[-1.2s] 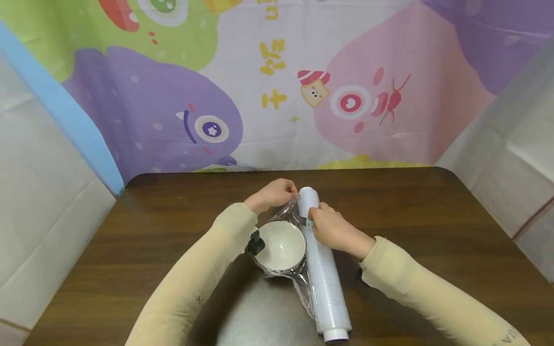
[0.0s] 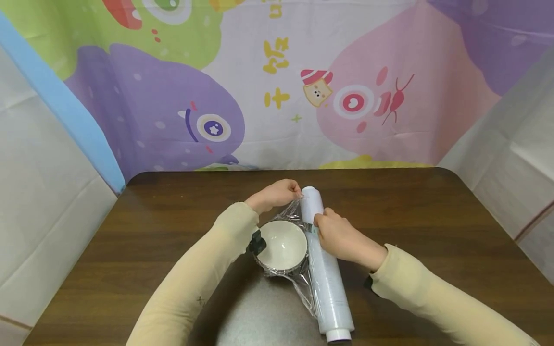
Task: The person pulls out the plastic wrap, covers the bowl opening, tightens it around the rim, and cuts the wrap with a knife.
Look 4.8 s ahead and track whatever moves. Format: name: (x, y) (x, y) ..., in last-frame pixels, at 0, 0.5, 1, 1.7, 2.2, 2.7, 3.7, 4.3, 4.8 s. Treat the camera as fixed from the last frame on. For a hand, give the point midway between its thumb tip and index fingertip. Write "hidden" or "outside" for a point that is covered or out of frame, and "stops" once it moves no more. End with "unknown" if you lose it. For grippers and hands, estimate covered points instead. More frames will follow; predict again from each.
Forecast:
folding knife with mint handle: (314, 230) (317, 239) (320, 248) (324, 273) (327, 285) (331, 300) hidden (359, 281) (384, 242)
left hand: (296, 196) (295, 193) (294, 193) (294, 194) (293, 194) (293, 194) (293, 193) (279, 202) (271, 216)
right hand: (314, 227) (317, 234) (320, 243) (325, 266) (328, 280) (331, 300) outside (355, 273) (380, 237)

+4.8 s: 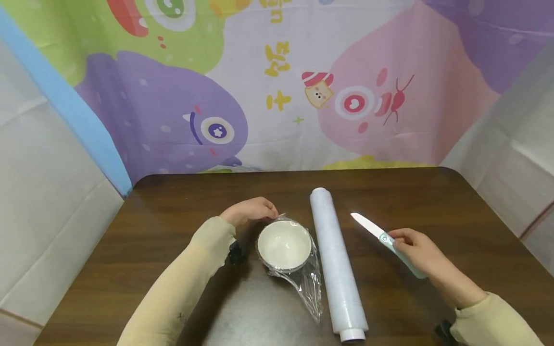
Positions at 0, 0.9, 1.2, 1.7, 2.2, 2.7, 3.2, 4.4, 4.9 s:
clear sheet of plastic wrap: (296, 258) (296, 257) (296, 257) (295, 257) (295, 257) (292, 254) (290, 252) stops
left hand: (274, 216) (271, 219) (271, 208) (292, 208) (298, 222) (292, 219) (286, 219) (269, 223) (265, 221)
right hand: (382, 235) (384, 247) (372, 229) (310, 234) (302, 235) (300, 232) (301, 229) (298, 228) (306, 235)

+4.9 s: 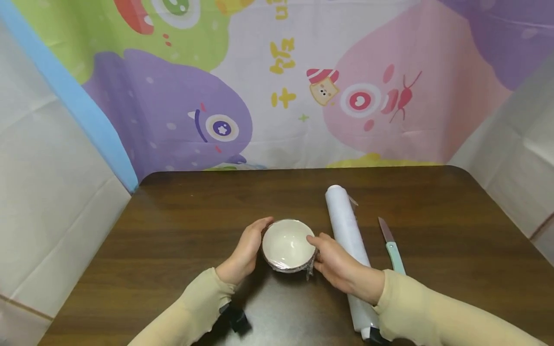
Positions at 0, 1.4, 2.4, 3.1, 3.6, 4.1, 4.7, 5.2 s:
folding knife with mint handle: (392, 249) (392, 249) (392, 249) (394, 250) (394, 249) (379, 235) (351, 227) (339, 219)
left hand: (269, 219) (282, 202) (325, 216) (335, 225) (343, 226) (348, 216) (331, 216) (321, 210)
right hand: (309, 234) (324, 231) (371, 227) (386, 241) (383, 240) (361, 226) (339, 223) (334, 216)

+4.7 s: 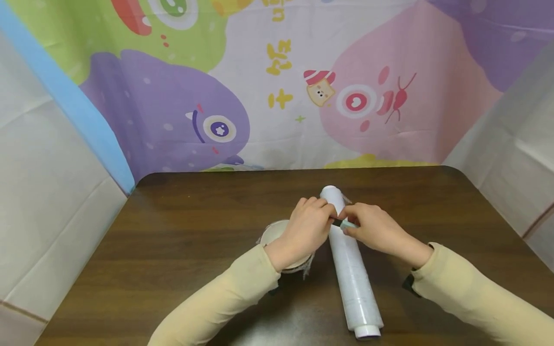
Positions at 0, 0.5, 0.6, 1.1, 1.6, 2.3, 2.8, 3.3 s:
folding knife with mint handle: (348, 226) (337, 218) (335, 215) (329, 200) (327, 205) (327, 211) (362, 202) hidden
left hand: (328, 216) (318, 210) (317, 208) (310, 199) (309, 200) (313, 205) (296, 212) unknown
right hand: (336, 223) (332, 216) (330, 214) (327, 199) (322, 193) (319, 193) (349, 199) unknown

